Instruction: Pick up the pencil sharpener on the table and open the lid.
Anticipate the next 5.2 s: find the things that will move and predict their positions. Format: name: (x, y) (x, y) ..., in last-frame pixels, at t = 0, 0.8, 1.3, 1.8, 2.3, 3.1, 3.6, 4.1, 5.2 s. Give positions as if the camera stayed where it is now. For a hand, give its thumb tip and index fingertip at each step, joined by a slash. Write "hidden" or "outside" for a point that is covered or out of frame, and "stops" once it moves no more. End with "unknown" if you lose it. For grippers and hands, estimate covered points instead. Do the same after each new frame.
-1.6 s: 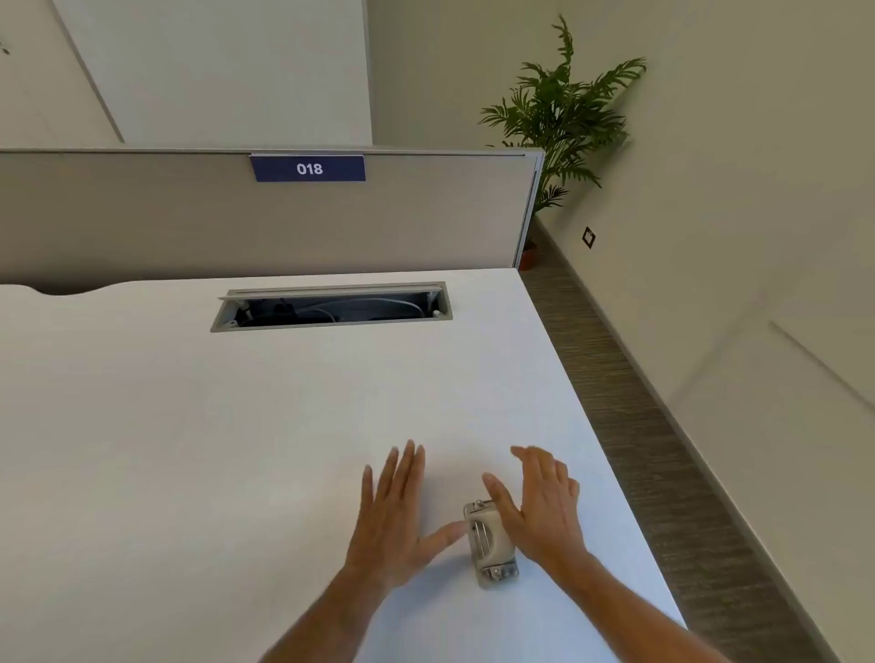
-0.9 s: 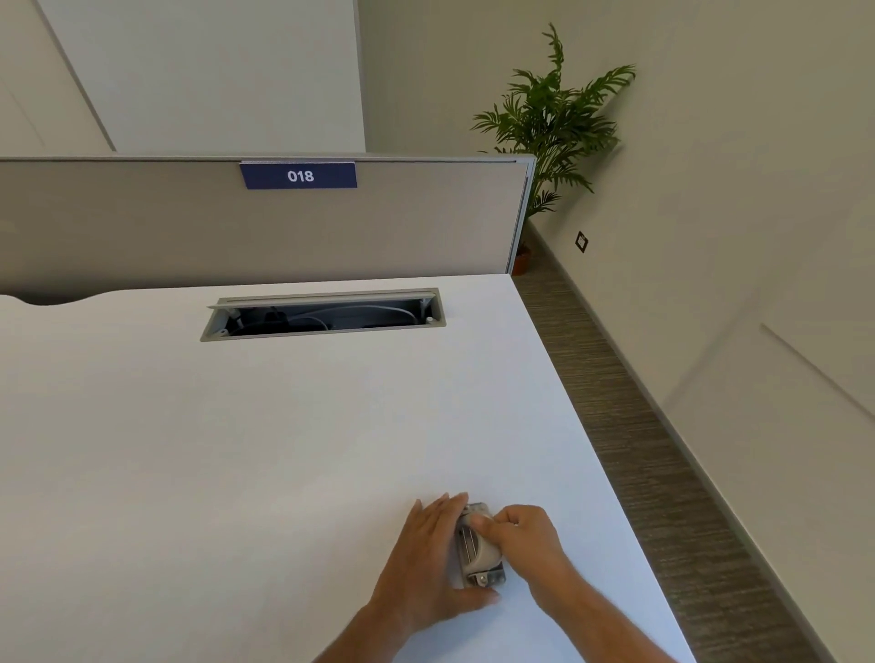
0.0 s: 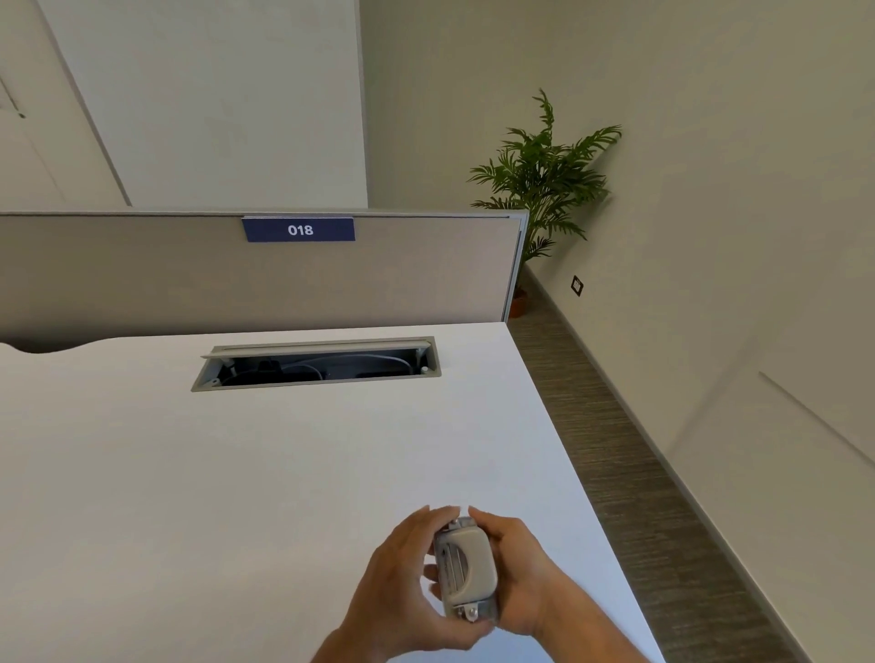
gray metal pencil sharpener (hole-punch style): (466, 569) (445, 524) (437, 509) (442, 518) (446, 519) (444, 508) (452, 500) (450, 499) (458, 508)
left hand: (495, 628)/(466, 513) (476, 570)/(434, 480) (470, 544)/(420, 469) (481, 555)/(432, 472) (411, 476)/(431, 484) (421, 490)/(436, 494) (453, 544)/(443, 498) (450, 548)/(441, 494) (486, 559)/(447, 461)
right hand: (472, 513)/(436, 538) (465, 504)/(426, 523) (466, 514)/(426, 528) (450, 483)/(443, 501) (445, 489)/(458, 509) (449, 477)/(457, 498) (458, 464)/(461, 483) (457, 462)/(458, 482) (456, 462)/(421, 490)

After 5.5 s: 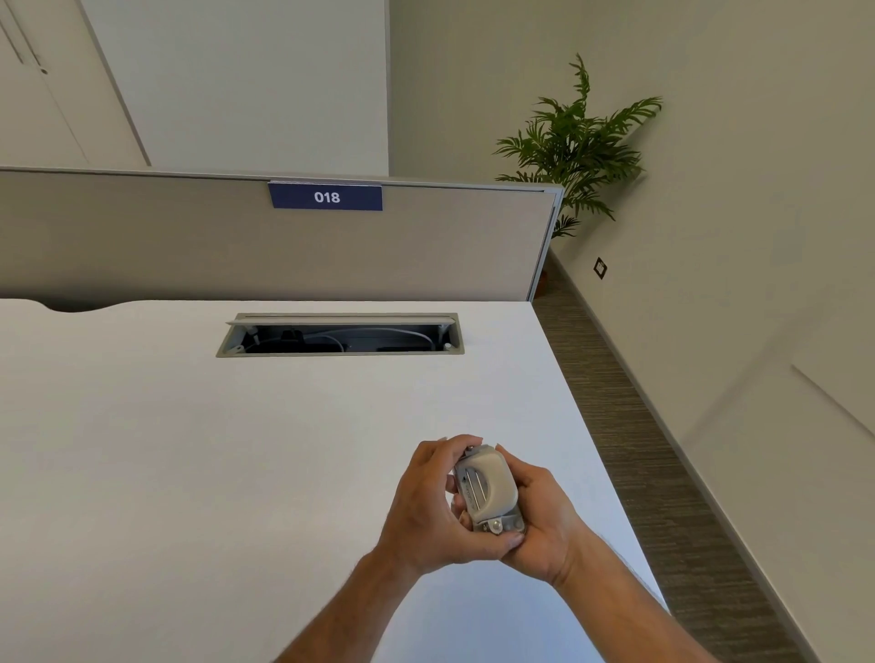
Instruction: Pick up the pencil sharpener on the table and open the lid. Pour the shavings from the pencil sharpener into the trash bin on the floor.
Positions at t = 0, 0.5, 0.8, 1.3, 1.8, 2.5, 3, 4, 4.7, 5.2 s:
gray metal pencil sharpener (hole-punch style): (489, 489) (494, 487) (492, 491) (496, 490) (467, 492) (447, 547) (446, 544) (456, 548) stops
clear plastic shavings container: hidden hidden hidden hidden (532, 526) (545, 546) (556, 559) outside outside outside
left hand: (516, 540)/(479, 441) (525, 537)/(485, 438) (525, 541)/(485, 443) (528, 539)/(487, 443) (495, 541)/(462, 449) (471, 600)/(449, 505) (476, 582)/(441, 490) outside/(782, 557) outside/(720, 623) outside/(637, 618)
right hand: (489, 445)/(453, 469) (496, 442)/(460, 462) (500, 447)/(462, 467) (497, 453)/(459, 468) (534, 483)/(493, 488) (545, 502)/(509, 502) (561, 515)/(519, 512) outside outside outside/(692, 660)

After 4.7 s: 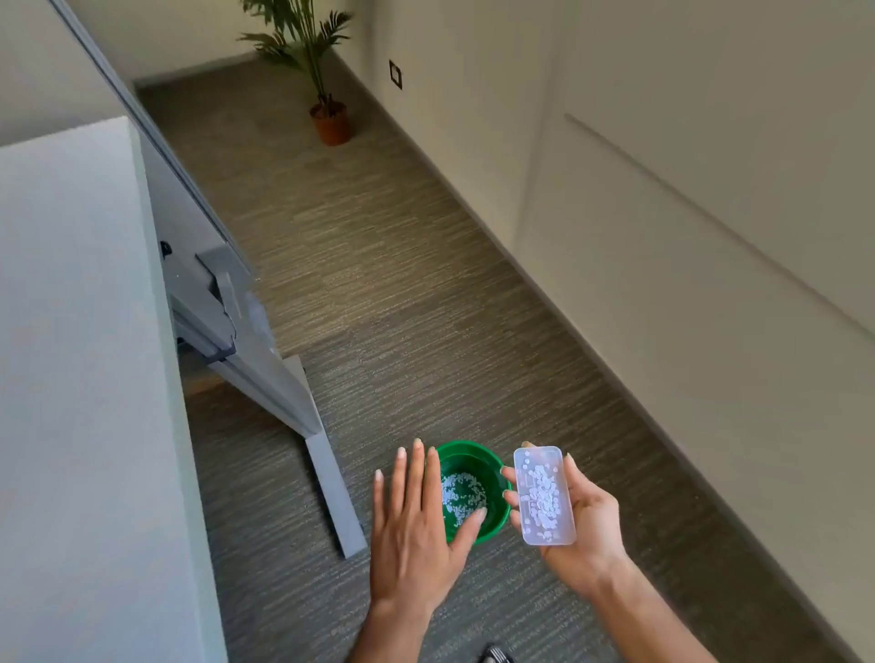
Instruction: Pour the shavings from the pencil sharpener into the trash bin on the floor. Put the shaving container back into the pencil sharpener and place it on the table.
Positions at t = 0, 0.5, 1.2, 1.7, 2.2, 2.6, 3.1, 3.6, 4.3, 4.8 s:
clear plastic shavings container: (544, 495) (495, 493) (475, 483) (483, 488) (550, 413) (370, 392) outside outside outside outside
left hand: (483, 512)/(432, 454) (452, 496)/(419, 460) (447, 507)/(417, 468) (458, 504)/(428, 461) (503, 415)/(440, 358) (247, 396)/(163, 315) outside outside outside outside
right hand: (566, 461)/(523, 457) (495, 471)/(488, 469) (456, 492)/(483, 463) (476, 479)/(478, 461) (584, 372)/(536, 354) (377, 324)/(326, 333) outside outside outside outside

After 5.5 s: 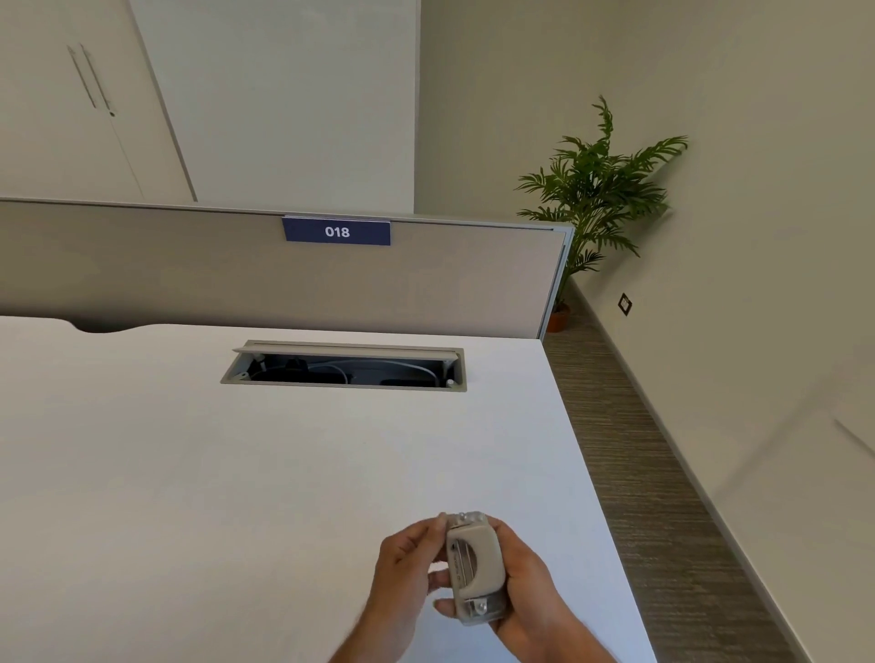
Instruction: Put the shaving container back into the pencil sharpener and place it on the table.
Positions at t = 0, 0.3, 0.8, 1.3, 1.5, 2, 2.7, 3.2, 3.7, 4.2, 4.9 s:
gray metal pencil sharpener (hole-punch style): (476, 567) (472, 565) (458, 559) (451, 558) (452, 556) (449, 555) (453, 559) (456, 557) (461, 556) (455, 546) (460, 549)
clear plastic shavings container: (477, 573) (474, 570) (455, 563) (446, 563) (448, 561) (444, 559) (448, 562) (452, 562) hidden hidden hidden
left hand: (447, 520)/(469, 526) (445, 526)/(462, 525) (421, 507)/(458, 515) (405, 510)/(470, 521) (406, 511)/(467, 524) (403, 511)/(452, 501) (411, 521)/(457, 509) (423, 518)/(467, 512) (464, 535)/(467, 520) (442, 524)/(460, 523) (452, 587)/(455, 539)
right hand: (478, 528)/(448, 530) (474, 545)/(482, 527) (465, 535)/(469, 563) (462, 528)/(454, 557) (466, 527)/(457, 554) (461, 523)/(448, 540) (461, 529)/(447, 546) (463, 521)/(448, 534) (462, 532)/(461, 537) (481, 581)/(475, 572) (483, 596)/(480, 583)

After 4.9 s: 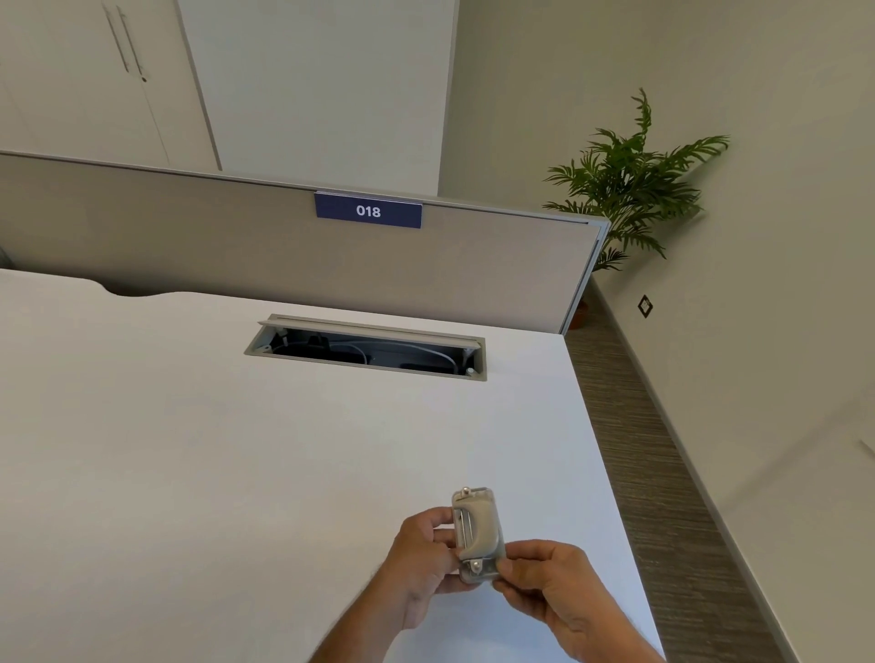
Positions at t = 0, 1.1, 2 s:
gray metal pencil sharpener (hole-punch style): (477, 535) (491, 569) (488, 610)
left hand: (469, 572)/(473, 525) (465, 598)/(481, 530) (465, 599)/(451, 574)
right hand: (500, 582)/(496, 569) (512, 534)/(508, 542) (493, 599)/(506, 611)

